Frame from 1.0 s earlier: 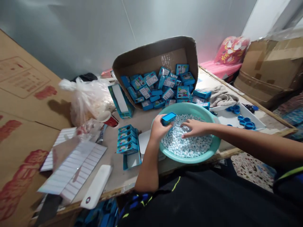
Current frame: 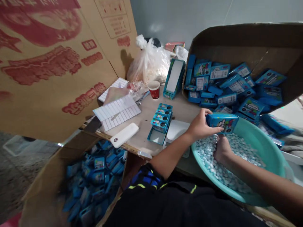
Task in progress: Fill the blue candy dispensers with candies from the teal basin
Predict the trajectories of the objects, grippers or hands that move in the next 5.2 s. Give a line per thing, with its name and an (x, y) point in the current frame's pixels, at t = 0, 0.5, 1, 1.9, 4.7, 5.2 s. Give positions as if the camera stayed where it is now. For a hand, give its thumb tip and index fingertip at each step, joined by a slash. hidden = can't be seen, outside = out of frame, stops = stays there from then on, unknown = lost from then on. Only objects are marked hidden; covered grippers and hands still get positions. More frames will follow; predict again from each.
blue candy dispenser: (223, 123) (223, 116) (223, 118) (220, 126) (223, 127) (225, 126)
handful of pale candies: hidden (225, 133) (240, 123) (251, 121) (236, 129) (239, 122)
left hand: (224, 131)/(211, 113) (225, 128)/(213, 114) (226, 130)/(217, 110) (222, 134)/(222, 121) (224, 136)/(225, 121) (228, 135)/(229, 120)
right hand: (204, 131)/(197, 126) (230, 122)/(221, 118) (249, 115)/(243, 114) (267, 111)/(255, 110) (245, 119)/(243, 125) (243, 118)/(239, 121)

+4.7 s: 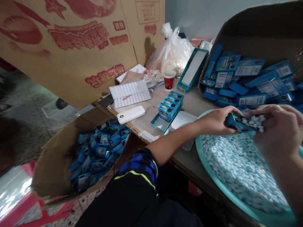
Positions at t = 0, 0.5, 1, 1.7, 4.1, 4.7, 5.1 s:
blue candy dispenser: (238, 122) (241, 120) (232, 112) (232, 107) (226, 106) (229, 114) (236, 120)
handful of pale candies: (256, 122) (263, 113) (270, 104) hidden hidden hidden hidden
handful of pale candies: hidden hidden hidden hidden hidden (266, 124) (265, 114)
left hand: (237, 132)/(243, 116) (243, 131)/(248, 115) (239, 117)/(237, 102) (241, 112)/(235, 96) (236, 106)/(228, 94) (235, 119)/(235, 107) (238, 129)/(239, 115)
right hand: (272, 109)/(268, 116) (270, 110)/(264, 113) (294, 91)/(246, 93) (253, 99)/(249, 92) unknown

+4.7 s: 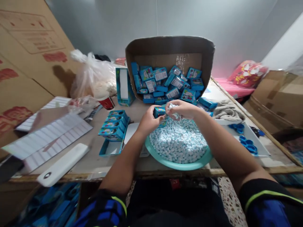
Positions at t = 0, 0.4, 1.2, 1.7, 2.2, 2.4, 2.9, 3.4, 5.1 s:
blue candy dispenser: (160, 113) (165, 116) (164, 115) (160, 113) (161, 113) (160, 113) (157, 111) (156, 110) (154, 110)
handful of pale candies: (174, 112) (172, 106) (171, 105) (165, 103) hidden hidden hidden hidden hidden
left hand: (165, 116)/(161, 108) (169, 121)/(166, 112) (167, 118)/(163, 105) (162, 112)/(160, 102) (163, 113)/(156, 102) (164, 114)/(160, 106) (162, 112)/(159, 105) (161, 111)/(157, 105) (158, 109)/(149, 103)
right hand: (166, 114)/(167, 113) (167, 98)/(172, 98) (172, 92)/(170, 97) (172, 89)/(168, 96) (165, 95)/(162, 103) (162, 99)/(161, 103) (162, 101)/(162, 104) (166, 97)/(163, 97) unknown

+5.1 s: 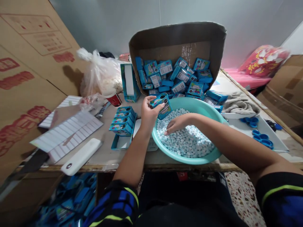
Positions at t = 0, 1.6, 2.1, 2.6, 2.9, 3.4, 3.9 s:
blue candy dispenser: (161, 105) (163, 108) (162, 108) (162, 109) (162, 109) (165, 110) (174, 113)
handful of pale candies: hidden hidden hidden hidden hidden (182, 105) (185, 95)
left hand: (165, 104)/(156, 99) (166, 106)/(156, 98) (165, 107)/(158, 100) (165, 107)/(159, 100) (166, 108)/(159, 100) (168, 110)/(163, 102) (175, 118)/(172, 112)

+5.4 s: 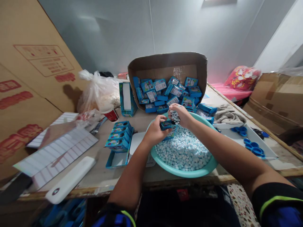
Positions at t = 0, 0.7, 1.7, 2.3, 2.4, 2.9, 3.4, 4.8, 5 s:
blue candy dispenser: (168, 126) (168, 128) (170, 129) (171, 128) (169, 127) (167, 126) (166, 124) (169, 123) (167, 118)
left hand: (173, 130)/(168, 121) (171, 130)/(169, 126) (171, 126)/(167, 123) (171, 126)/(168, 122) (170, 125)/(167, 122) (168, 123)/(165, 120) (167, 121)/(162, 118) (166, 127)/(172, 116) (165, 127)/(168, 114)
right hand: (168, 108)/(171, 109) (170, 108)/(173, 109) (171, 105)/(172, 109) (173, 102)/(174, 106) (173, 102)/(174, 107) (165, 105)/(165, 114) (164, 105)/(165, 114) (164, 112)/(164, 115) (165, 115)/(166, 108)

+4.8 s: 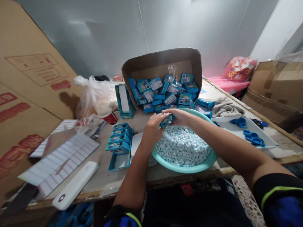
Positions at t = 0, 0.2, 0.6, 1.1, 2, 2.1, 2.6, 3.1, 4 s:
blue candy dispenser: (167, 120) (165, 116) (162, 109) (168, 102) (161, 109) (162, 110) (166, 114) (159, 115) (139, 134)
left hand: (164, 125)/(169, 114) (164, 125)/(165, 112) (162, 123)/(157, 109) (164, 123)/(158, 111) (168, 131)/(166, 122) (168, 130)/(166, 122) (166, 125)/(163, 125) (161, 119)/(148, 107) (142, 129)/(132, 129)
right hand: (161, 110)/(161, 113) (162, 113)/(163, 106) (163, 110)/(165, 98) (171, 100)/(175, 94) (162, 109)/(163, 102) (162, 108)/(164, 102) (165, 105)/(167, 103) (165, 112)/(164, 118) (161, 138)/(162, 132)

